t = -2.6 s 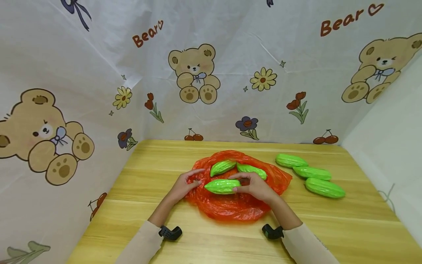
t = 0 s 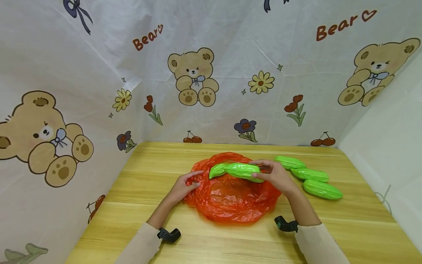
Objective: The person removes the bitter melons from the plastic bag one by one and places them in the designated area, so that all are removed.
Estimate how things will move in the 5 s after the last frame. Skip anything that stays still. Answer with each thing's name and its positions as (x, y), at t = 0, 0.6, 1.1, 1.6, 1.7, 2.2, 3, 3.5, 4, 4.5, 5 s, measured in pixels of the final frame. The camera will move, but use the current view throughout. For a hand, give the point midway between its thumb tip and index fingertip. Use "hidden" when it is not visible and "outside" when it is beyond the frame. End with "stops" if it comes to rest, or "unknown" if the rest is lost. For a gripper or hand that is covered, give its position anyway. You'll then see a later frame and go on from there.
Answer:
green bitter melon: (243, 171) (246, 167) (249, 165) (254, 161) (255, 161) (261, 164) (274, 169) (278, 173) (281, 175) (286, 178) (292, 184)
right hand: (254, 170) (258, 167) (261, 165) (266, 162) (267, 162) (273, 164) (287, 169) (291, 172) (296, 175) (300, 179) (307, 184)

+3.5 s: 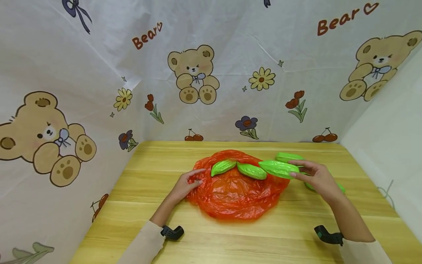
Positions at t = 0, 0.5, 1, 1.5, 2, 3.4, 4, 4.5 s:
green bitter melon: (280, 169) (283, 172) (287, 175) (294, 181) (300, 185) (313, 191) (315, 194) (315, 195)
right hand: (293, 169) (298, 172) (302, 175) (309, 181) (314, 185) (329, 192) (332, 194) (331, 195)

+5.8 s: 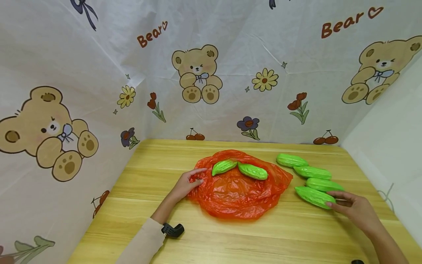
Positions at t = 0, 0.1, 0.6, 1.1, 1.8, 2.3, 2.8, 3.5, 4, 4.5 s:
right hand: (332, 201) (331, 201) (332, 200) (334, 199) (328, 194) (318, 192) (313, 193) (301, 194) (287, 189) (276, 178)

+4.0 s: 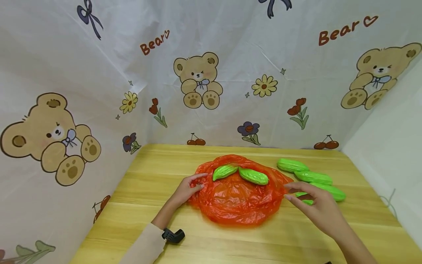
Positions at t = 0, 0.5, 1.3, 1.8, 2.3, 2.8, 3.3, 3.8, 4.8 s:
right hand: (287, 193) (276, 182) (267, 176) (266, 175) (266, 175) (265, 176) stops

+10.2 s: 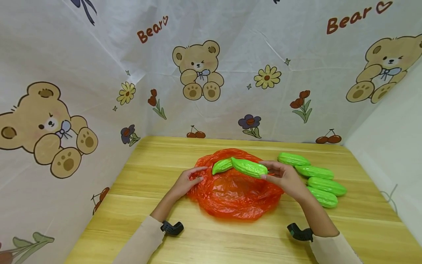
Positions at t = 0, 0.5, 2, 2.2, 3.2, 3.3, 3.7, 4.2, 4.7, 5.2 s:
green bitter melon: (249, 168) (249, 168) (256, 175) (259, 177) (268, 186) (269, 186) (272, 190) (275, 192) (280, 196) (286, 198)
right hand: (263, 170) (263, 170) (270, 178) (273, 180) (283, 187) (284, 188) (287, 192) (291, 196) (295, 199) (301, 201)

